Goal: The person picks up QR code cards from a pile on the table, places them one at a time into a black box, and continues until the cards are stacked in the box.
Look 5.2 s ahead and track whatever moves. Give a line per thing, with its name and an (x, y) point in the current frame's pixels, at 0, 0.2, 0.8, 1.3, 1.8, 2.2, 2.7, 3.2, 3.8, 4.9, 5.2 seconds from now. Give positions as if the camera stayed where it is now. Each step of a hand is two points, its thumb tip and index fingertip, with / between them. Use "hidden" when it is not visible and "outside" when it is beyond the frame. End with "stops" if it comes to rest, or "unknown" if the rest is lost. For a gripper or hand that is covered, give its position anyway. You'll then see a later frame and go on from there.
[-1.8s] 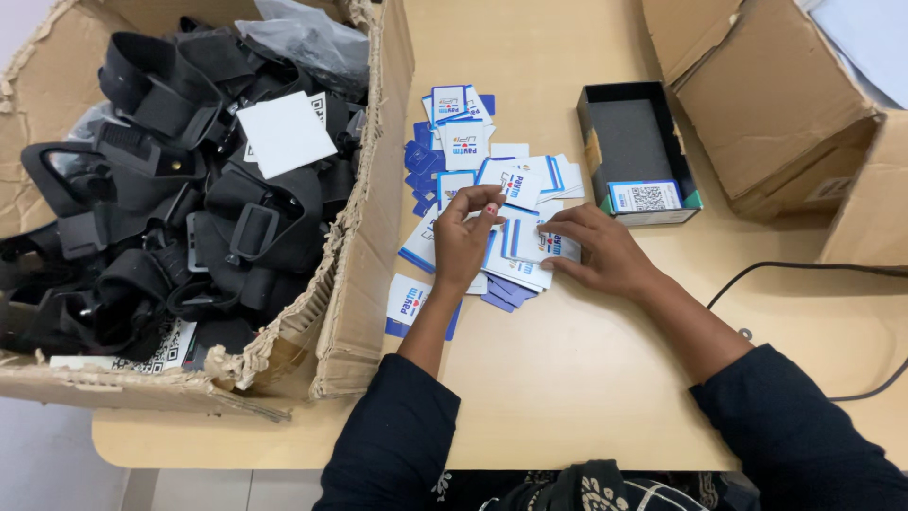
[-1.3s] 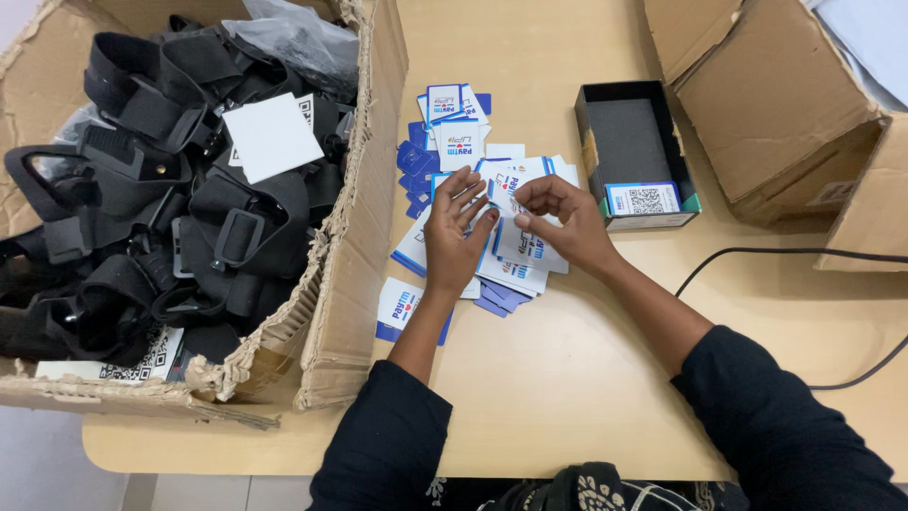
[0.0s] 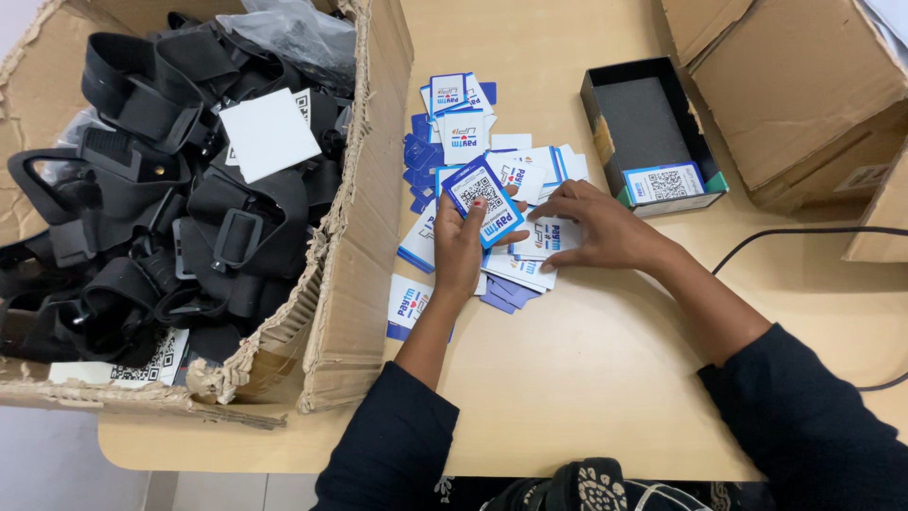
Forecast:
stack of Paytm QR cards: (482, 202) (477, 200) (483, 207) (492, 214) (516, 223) (512, 216) (493, 211) (488, 210) (506, 224) (463, 204) (469, 205)
left hand: (484, 198)/(477, 172) (474, 195)/(471, 171) (483, 204)/(479, 176) (478, 195)/(490, 179) (520, 224)/(511, 186) (517, 212)/(503, 176) (496, 213)/(490, 182) (491, 215)/(484, 178) (512, 222)/(499, 186) (457, 189)/(461, 172) (474, 199)/(469, 172)
right hand: (548, 271)/(532, 219) (547, 259)/(539, 209) (571, 195)/(566, 167) (563, 211)/(562, 210) (541, 230)/(527, 231) (550, 222)/(528, 225) (555, 259)/(548, 201) (553, 229)/(559, 172) (523, 215)/(515, 178) (537, 161)/(532, 153) (559, 140)/(546, 148)

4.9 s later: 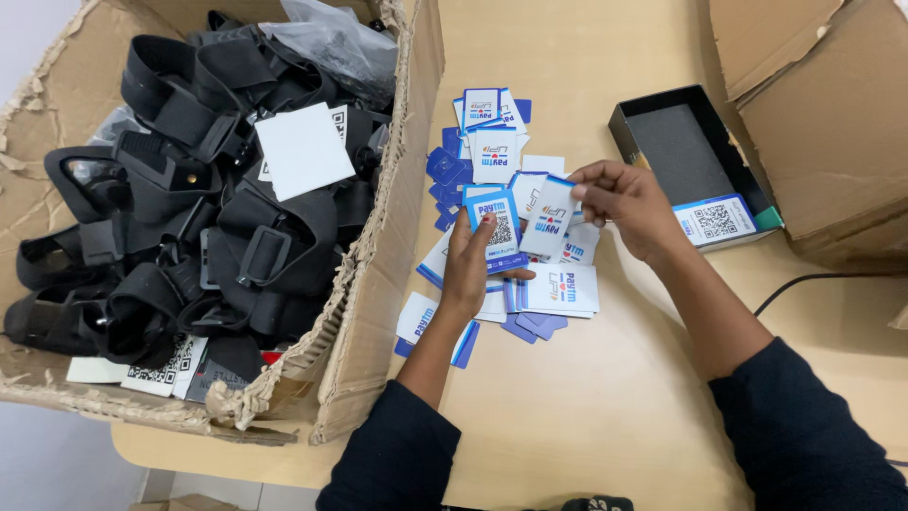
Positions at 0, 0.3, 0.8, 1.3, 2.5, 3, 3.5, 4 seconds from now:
stack of Paytm QR cards: (495, 230) (501, 231) (509, 231) (525, 237) (484, 224) (503, 226) (516, 221) (566, 208)
left hand: (491, 215)/(496, 197) (508, 226)/(503, 197) (502, 227)/(506, 195) (527, 233)/(523, 201) (486, 223)/(484, 202) (507, 224)/(488, 191) (505, 227)/(496, 195) (535, 222)/(539, 170)
right hand: (575, 192)/(570, 184) (602, 176)/(589, 183) (580, 181)/(580, 169) (546, 211)/(533, 186) (586, 176)/(582, 177) (526, 237)/(532, 214) (529, 223)/(520, 184) (576, 199)/(562, 160)

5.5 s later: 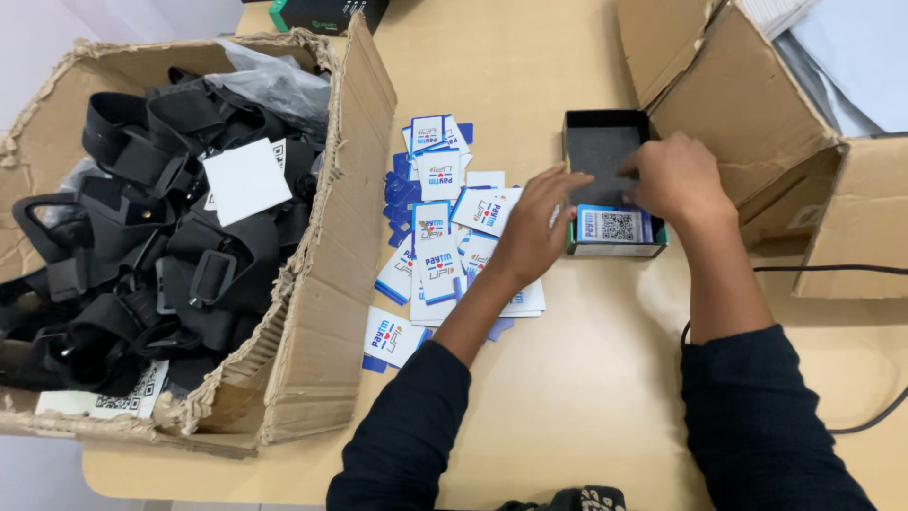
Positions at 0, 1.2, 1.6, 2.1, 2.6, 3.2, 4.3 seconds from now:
small black box: (613, 182) (588, 177) stops
stack of Paytm QR and logo cards: hidden (470, 205) (452, 222) (433, 226) stops
left hand: (572, 210)/(585, 178) (448, 220)/(428, 193) (454, 224)/(437, 193) (437, 229)/(411, 199) (430, 221)/(405, 195) (432, 219)/(409, 195) (436, 221)/(413, 196)
right hand: (634, 196)/(623, 173) (487, 199)/(484, 198) (475, 233)/(469, 208) (487, 231)/(484, 215) (482, 267)/(492, 228) (499, 268)/(512, 239) (507, 194)/(506, 176)

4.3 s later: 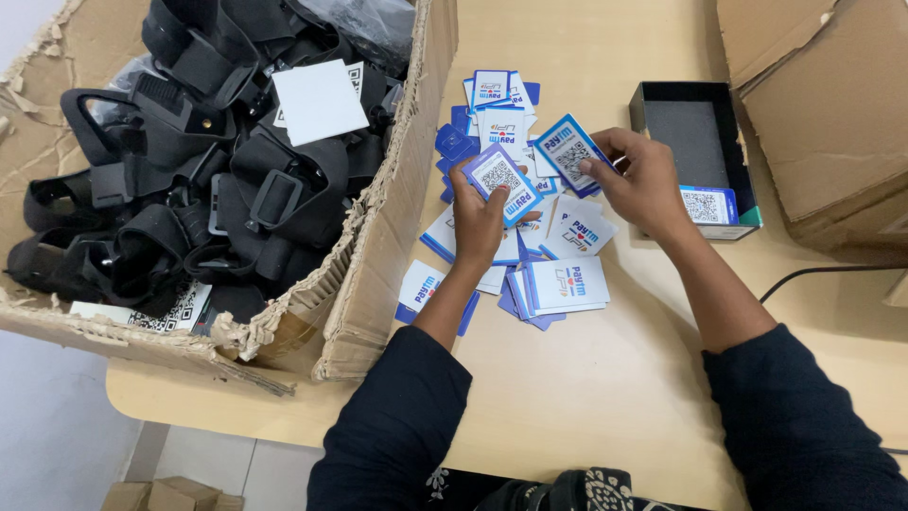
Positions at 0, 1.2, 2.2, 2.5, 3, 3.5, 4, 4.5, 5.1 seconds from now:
stack of Paytm QR and logo cards: (501, 185) (505, 183) (508, 184) (511, 185) (533, 181) (537, 181) (465, 156) (470, 162) (480, 171)
left hand: (507, 186)/(485, 156) (516, 197)/(491, 154) (515, 196)/(492, 153) (520, 196)/(495, 151) (525, 198)/(525, 163) (527, 197)/(520, 177) (472, 156)/(462, 136) (477, 162)/(467, 143) (488, 173)/(478, 149)
right hand: (587, 166)/(590, 147) (575, 189)/(580, 172) (588, 157)/(578, 154) (573, 177)/(569, 149) (546, 189)/(553, 173) (548, 194)/(558, 185) (518, 231)/(513, 205) (526, 248)/(525, 194) (593, 162)/(606, 132)

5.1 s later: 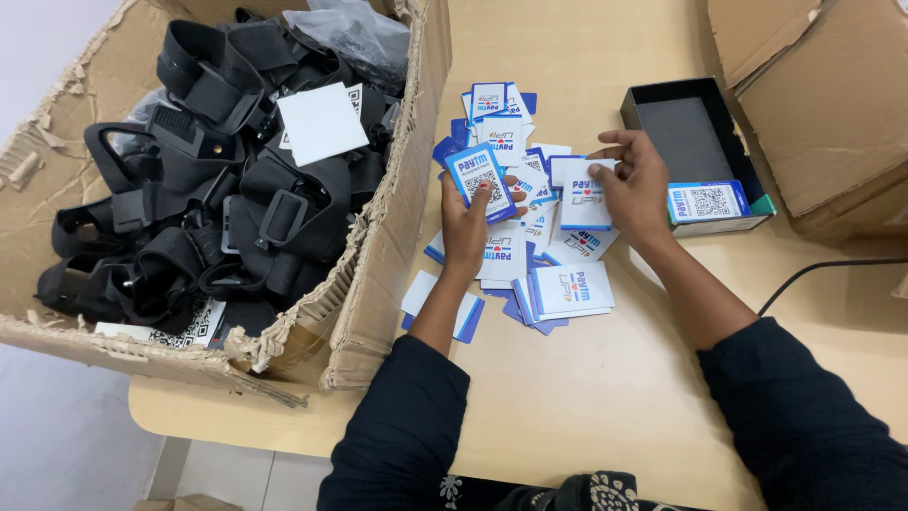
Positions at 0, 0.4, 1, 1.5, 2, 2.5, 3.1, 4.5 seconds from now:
small black box: (695, 155) (695, 155) (695, 155) (695, 155) (695, 155) (695, 155) (695, 155) (686, 132)
stack of Paytm QR and logo cards: (480, 182) (541, 206) (466, 175) (468, 179) (493, 183) (521, 194) (521, 201) (694, 145)
left hand: (487, 183)/(477, 161) (550, 214)/(538, 189) (471, 182)/(465, 156) (471, 183)/(469, 160) (504, 183)/(493, 169) (521, 198)/(502, 165) (516, 202)/(513, 166) (662, 153)/(660, 135)
right hand: (590, 169)/(602, 139) (560, 172)/(562, 155) (509, 260)/(515, 207) (547, 210)/(554, 195) (577, 160)/(574, 145) (536, 204)/(542, 164) (537, 216)/(525, 167) (716, 135)/(705, 119)

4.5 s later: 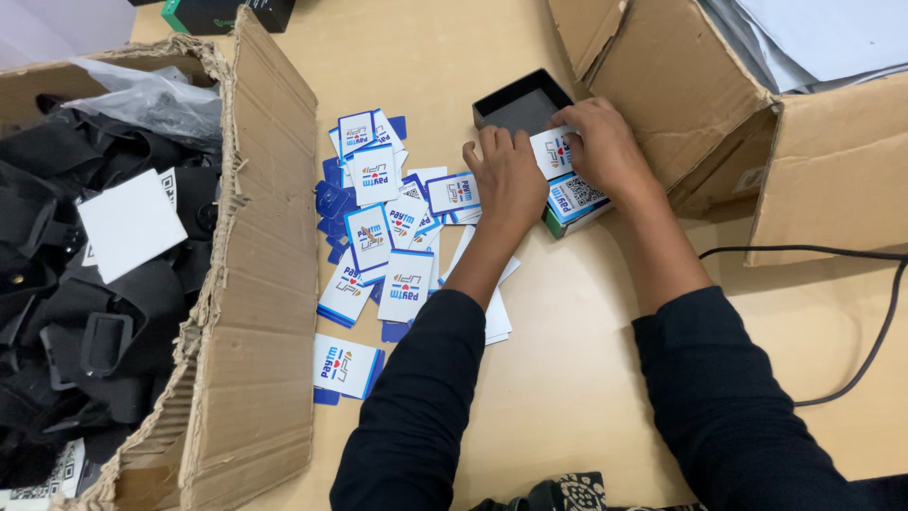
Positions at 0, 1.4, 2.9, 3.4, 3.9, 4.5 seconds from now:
small black box: (539, 142) (558, 165) stops
stack of Paytm QR and logo cards: (555, 150) (562, 155) (554, 169) (560, 161) (556, 172) (553, 160)
left hand: (527, 164)/(522, 145) (535, 151)/(523, 148) (528, 162)/(519, 150) (530, 149)/(517, 123) (528, 156)/(517, 130) (526, 156)/(514, 120)
right hand: (572, 138)/(557, 124) (581, 159)/(582, 139) (571, 194)/(563, 142) (575, 162)/(585, 132) (562, 194)/(551, 149) (560, 179)/(562, 132)

